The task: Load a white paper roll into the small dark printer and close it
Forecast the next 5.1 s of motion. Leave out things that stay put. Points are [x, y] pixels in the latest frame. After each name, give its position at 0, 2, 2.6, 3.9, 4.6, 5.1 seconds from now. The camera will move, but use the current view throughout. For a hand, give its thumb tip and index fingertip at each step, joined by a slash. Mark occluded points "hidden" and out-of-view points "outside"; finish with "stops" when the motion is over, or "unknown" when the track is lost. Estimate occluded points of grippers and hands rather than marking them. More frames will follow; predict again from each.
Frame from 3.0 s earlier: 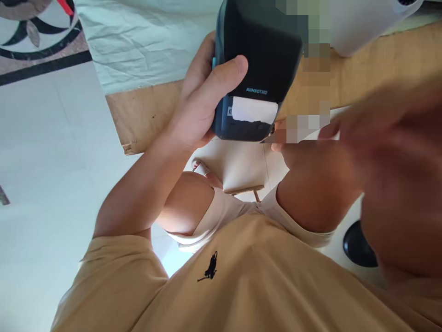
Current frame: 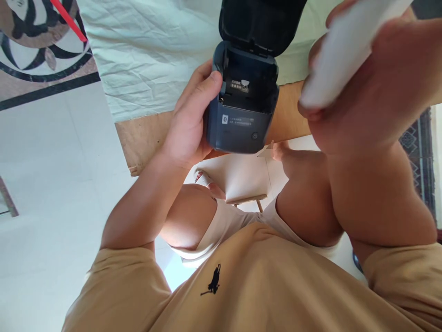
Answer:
small dark label printer: [243, 97] [242, 103] [244, 103] [236, 107] [242, 106] [242, 103]
white paper roll with narrow core: [349, 51] [294, 69] stops
white paper roll with wide core: hidden [335, 60] [330, 59] [256, 73] [244, 109] [247, 127]
left hand: [221, 67]/[232, 62] [222, 74]/[230, 66] [222, 70]/[232, 64] [226, 89]/[228, 67] [236, 132]/[210, 42] [239, 117]/[206, 36]
right hand: [356, 43]/[323, 54] [329, 90]/[332, 23] [321, 93]/[317, 43] [264, 99]/[254, 81] [297, 68]/[291, 38] [259, 96]/[285, 140]

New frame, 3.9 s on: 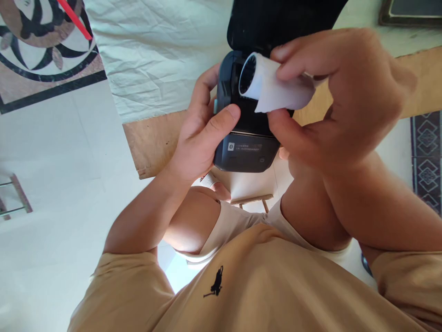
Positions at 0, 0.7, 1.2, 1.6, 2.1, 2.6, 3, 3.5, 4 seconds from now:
small dark label printer: [249, 118] [254, 116] [255, 113] [247, 106] [246, 100] [246, 91] [246, 95] [247, 101] [252, 113]
white paper roll with wide core: [275, 83] [258, 120] [260, 139] [245, 137] [246, 138] [246, 130] [239, 130] [248, 128] [255, 119]
left hand: [238, 100]/[241, 74] [246, 144]/[221, 45] [252, 130]/[216, 37] [236, 96]/[240, 97] [240, 96]/[239, 89] [190, 64]/[255, 73] [196, 71]/[237, 84] [213, 73]/[250, 87] [224, 65]/[241, 97]
right hand: [279, 109]/[270, 89] [323, 76]/[317, 40] [275, 108]/[300, 153] [246, 132]/[286, 154] [249, 121]/[288, 151] [258, 109]/[288, 147] [249, 131]/[282, 152] [280, 117]/[298, 158] unknown

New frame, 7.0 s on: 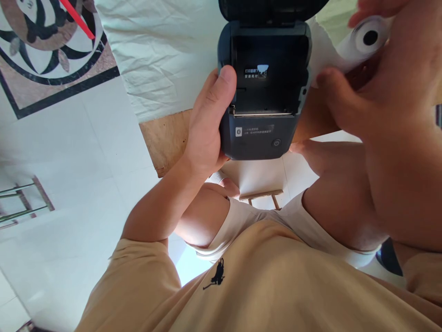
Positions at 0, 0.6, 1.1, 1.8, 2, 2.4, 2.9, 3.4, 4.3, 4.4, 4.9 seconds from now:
small dark label printer: [264, 92] [266, 91] [267, 91] [269, 93] [270, 92] [271, 89] [286, 92] [280, 96] [276, 91] [275, 92] [294, 97]
white paper roll with narrow core: hidden [352, 47] [348, 53] [341, 54] [339, 54] [334, 59] [324, 56] [289, 68] [278, 102] [280, 129] [283, 142]
left hand: [228, 47]/[248, 83] [237, 46]/[248, 88] [239, 45]/[254, 85] [245, 53]/[260, 87] [234, 43]/[256, 80] [244, 58]/[257, 71] [269, 43]/[280, 58] [266, 70]/[272, 76] [258, 137]/[250, 47] [255, 139]/[248, 47] [303, 118]/[281, 59]

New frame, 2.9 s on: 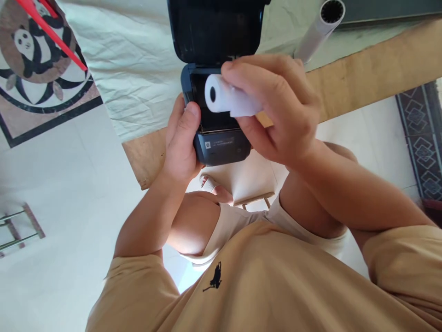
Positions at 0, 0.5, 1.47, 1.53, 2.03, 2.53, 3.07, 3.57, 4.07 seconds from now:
small dark label printer: [218, 118] [213, 121] [222, 114] [222, 115] [224, 121] [224, 124] [222, 121] [221, 118] [222, 109]
white paper roll with narrow core: [231, 96] [222, 99] [224, 122] [231, 142] [228, 154] [226, 157] [226, 154] [225, 152] [225, 145]
left hand: [189, 93]/[209, 96] [189, 109]/[210, 106] [212, 150]/[199, 84] [210, 152]/[197, 84] [223, 137]/[214, 95] [219, 135]/[216, 105] [218, 133]/[215, 106] [211, 124]/[211, 106] [177, 94]/[213, 74]
right hand: [249, 108]/[221, 73] [237, 110]/[233, 114] [294, 86]/[269, 115] [323, 73]/[277, 117] [240, 139]/[231, 78] unknown

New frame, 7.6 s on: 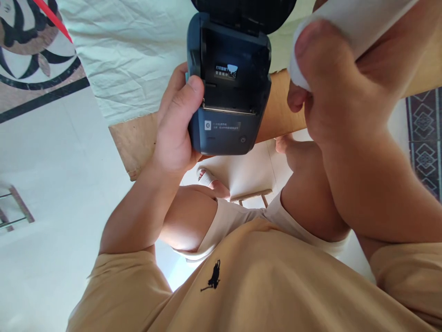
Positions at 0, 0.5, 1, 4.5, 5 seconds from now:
white paper roll with narrow core: hidden hidden [292, 46] [286, 56] [286, 56]
right hand: [291, 45]/[293, 11] [275, 52]/outside [283, 67]/[286, 22] unknown

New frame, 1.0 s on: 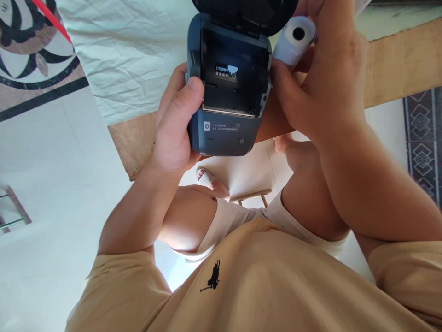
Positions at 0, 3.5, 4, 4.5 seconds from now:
white paper roll with narrow core: [293, 43] [288, 53] stops
left hand: [180, 66]/[213, 72] [198, 74]/[214, 74] [192, 74]/[214, 75] [187, 77]/[213, 77]

